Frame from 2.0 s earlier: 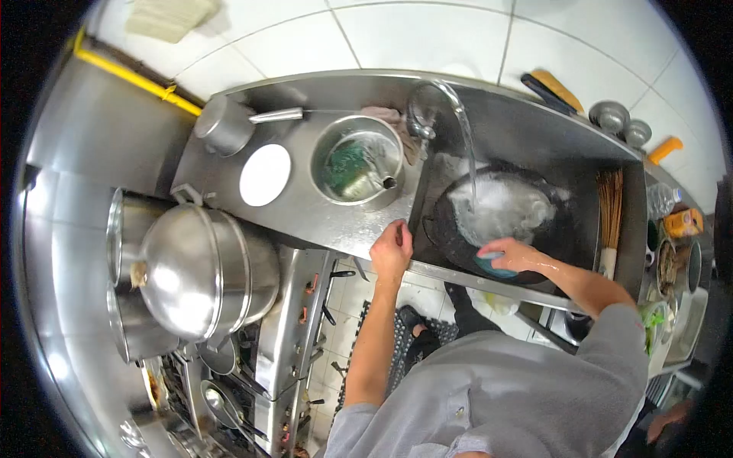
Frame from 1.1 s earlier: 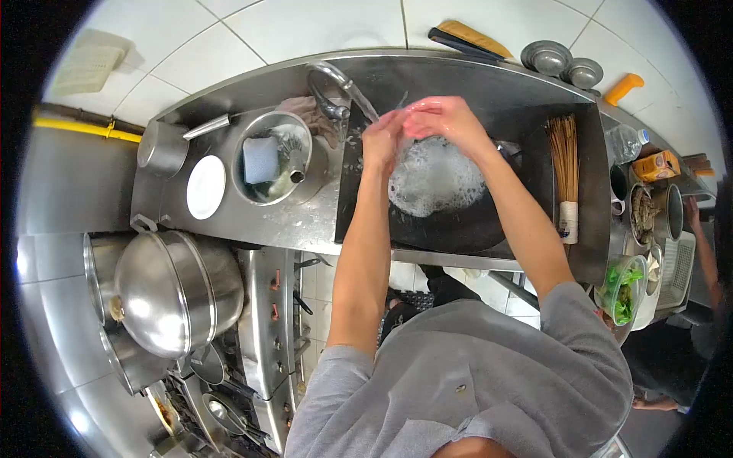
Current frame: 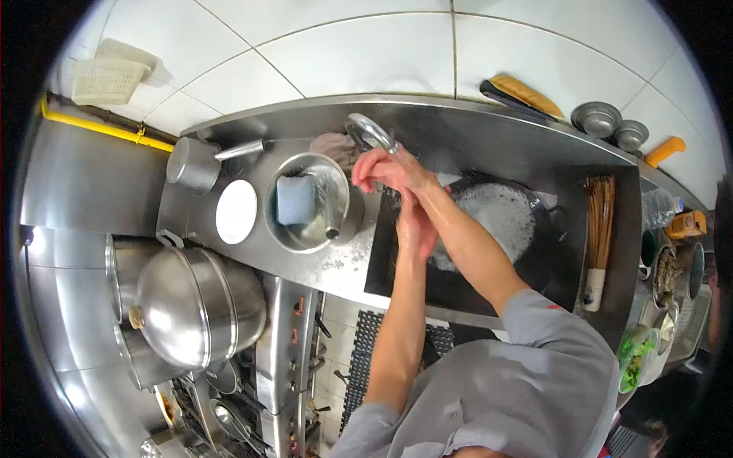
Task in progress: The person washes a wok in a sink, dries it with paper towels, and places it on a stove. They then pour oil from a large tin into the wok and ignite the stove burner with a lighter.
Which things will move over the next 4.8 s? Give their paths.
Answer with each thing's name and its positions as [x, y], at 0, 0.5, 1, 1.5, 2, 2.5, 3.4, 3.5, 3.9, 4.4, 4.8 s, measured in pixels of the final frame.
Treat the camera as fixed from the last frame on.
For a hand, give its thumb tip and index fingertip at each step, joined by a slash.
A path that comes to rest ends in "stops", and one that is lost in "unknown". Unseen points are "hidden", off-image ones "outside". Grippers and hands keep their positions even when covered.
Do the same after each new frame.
large black two-handled wok: [493, 235] [493, 235] [493, 235] [493, 235] [493, 235] [493, 235] [475, 247] [476, 245] [490, 269] [471, 232] [493, 272]
left hand: [400, 189]/[429, 176] [406, 189]/[433, 180] [459, 185]/[454, 186] [451, 188]/[448, 189] [477, 207]/[483, 205] [436, 179]/[445, 184] [397, 252]/[392, 256] [399, 244]/[391, 246] [447, 180]/[448, 190] [443, 240]/[448, 210] [358, 282]/[366, 276]
right hand: [377, 171]/[370, 176] [336, 189]/[318, 195] [396, 251]/[392, 250] [428, 194]/[427, 191] [428, 199]/[424, 193] [415, 203]/[423, 203] [410, 209]/[409, 219] [409, 202]/[408, 209] [520, 160]/[509, 161] [535, 228]/[530, 228] [609, 204]/[602, 208]

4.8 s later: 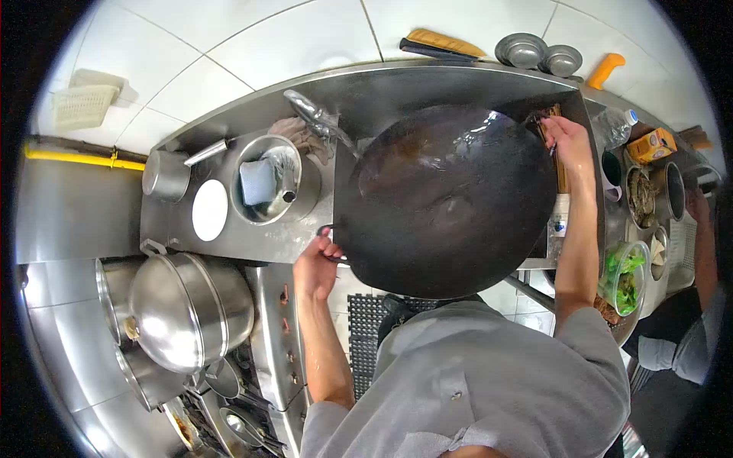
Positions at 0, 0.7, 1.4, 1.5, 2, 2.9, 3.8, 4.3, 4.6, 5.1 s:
large black two-handled wok: [441, 200] [444, 159] [405, 155] [392, 166] [360, 148] [453, 151] [455, 188] [487, 120] [497, 123] [550, 144]
bamboo wok brush: [561, 189] [561, 189] [561, 189] [561, 189] [561, 189] [561, 189] [561, 189] [561, 189] [561, 189] [496, 197]
left hand: [319, 237]/[326, 231] [359, 118]/[355, 115] [323, 236]/[328, 230] [324, 240]/[323, 239] [331, 257]/[317, 262] [356, 201]/[354, 195] [338, 146]/[351, 150] [418, 64]/[369, 89] [453, 103]/[393, 115] [402, 56]/[352, 96]
right hand: [548, 120]/[543, 127] [493, 193]/[492, 192] [480, 155]/[478, 153] [481, 145]/[481, 147] [478, 96]/[474, 94] [551, 132]/[552, 123] [504, 186]/[498, 189] [443, 195]/[439, 191] [411, 185]/[407, 181] [488, 210]/[506, 188]

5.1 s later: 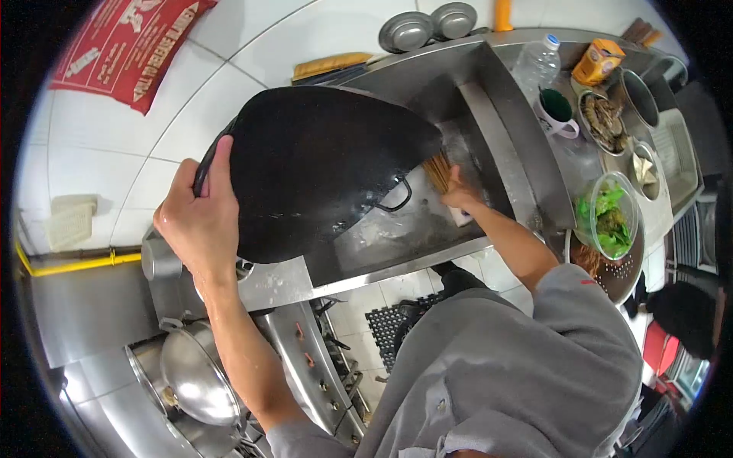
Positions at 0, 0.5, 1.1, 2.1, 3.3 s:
large black two-handled wok: [326, 163] [327, 185] [328, 190] [237, 417] outside
bamboo wok brush: [444, 183] [491, 130] [491, 132] [496, 138] hidden
left hand: [225, 144]/[207, 193] [231, 161]/[221, 202] [234, 179]/[228, 212] unknown
right hand: [444, 198]/[456, 169] [503, 177]/[501, 139] [494, 184]/[493, 160] [311, 200]/[314, 205] [296, 341]/[313, 332]

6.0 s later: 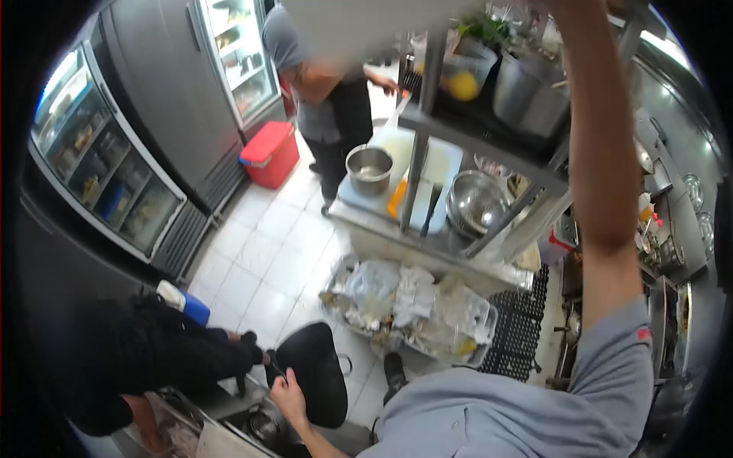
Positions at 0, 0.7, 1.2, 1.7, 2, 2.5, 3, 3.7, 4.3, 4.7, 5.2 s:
large black two-handled wok: hidden [384, 358] [489, 364] [488, 395] [491, 396] [471, 384] [489, 388] [512, 377] [494, 384] [424, 393] [530, 384]
wad of white paper towels: hidden [347, 366] [414, 366] [417, 369] [407, 395] [423, 429] [435, 332] [456, 354] [423, 389] [494, 343] hidden

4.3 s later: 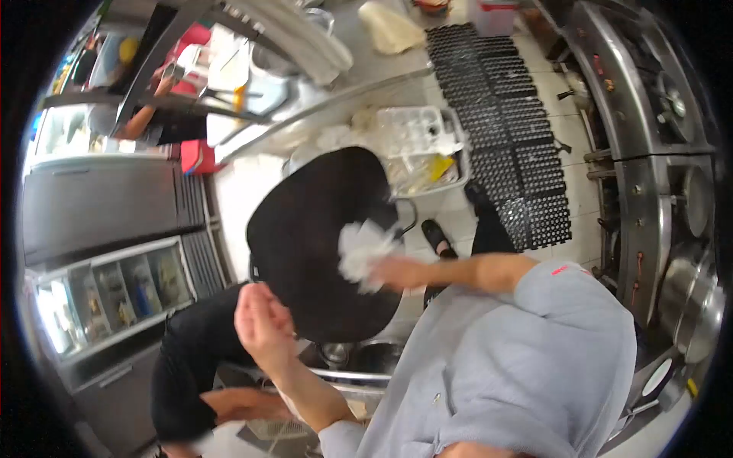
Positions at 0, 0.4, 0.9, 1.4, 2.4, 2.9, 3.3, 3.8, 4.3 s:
large black two-handled wok: [323, 243] [319, 270] [421, 205] [555, 118] hidden hidden hidden hidden hidden
wad of white paper towels: [366, 252] [404, 159] hidden hidden hidden hidden hidden hidden hidden
left hand: [254, 288]/[272, 290] [236, 319]/[243, 313] unknown
right hand: [381, 284]/[365, 275] [420, 179]/[414, 165] unknown

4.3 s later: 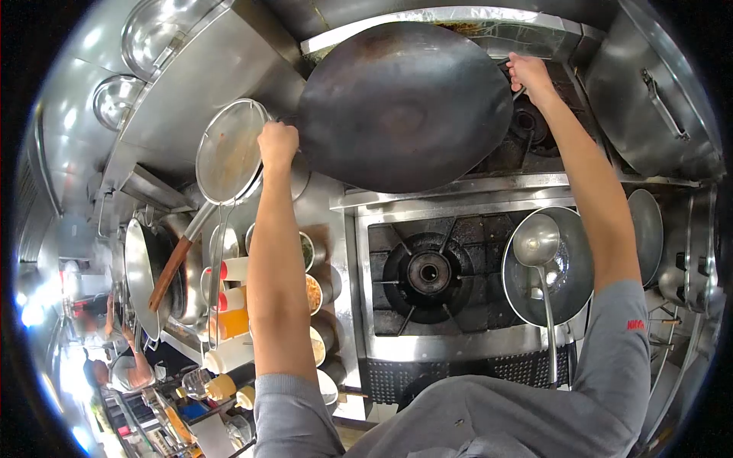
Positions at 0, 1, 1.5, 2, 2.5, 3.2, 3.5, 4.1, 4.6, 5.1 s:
large black two-handled wok: [403, 109] [400, 82] stops
large red and white oil tin: [335, 358] [335, 358] [335, 358] [336, 363] [337, 368] [342, 352] [351, 359] [408, 420] [461, 454] [470, 375]
left hand: [284, 127]/[281, 131] outside [341, 439]/[342, 437] [322, 399]/[322, 396] [325, 380]/[331, 368] [331, 372]/[331, 369] [348, 381]/[348, 377] [404, 455]/[403, 451] outside outside
right hand: [510, 53]/[507, 66] outside/[409, 427] [363, 457]/[362, 453] [373, 426]/[374, 424] [369, 426]/[371, 424] [379, 433]/[380, 432] [384, 434]/[386, 434] [425, 446]/[423, 443] outside [487, 456]/[480, 448]

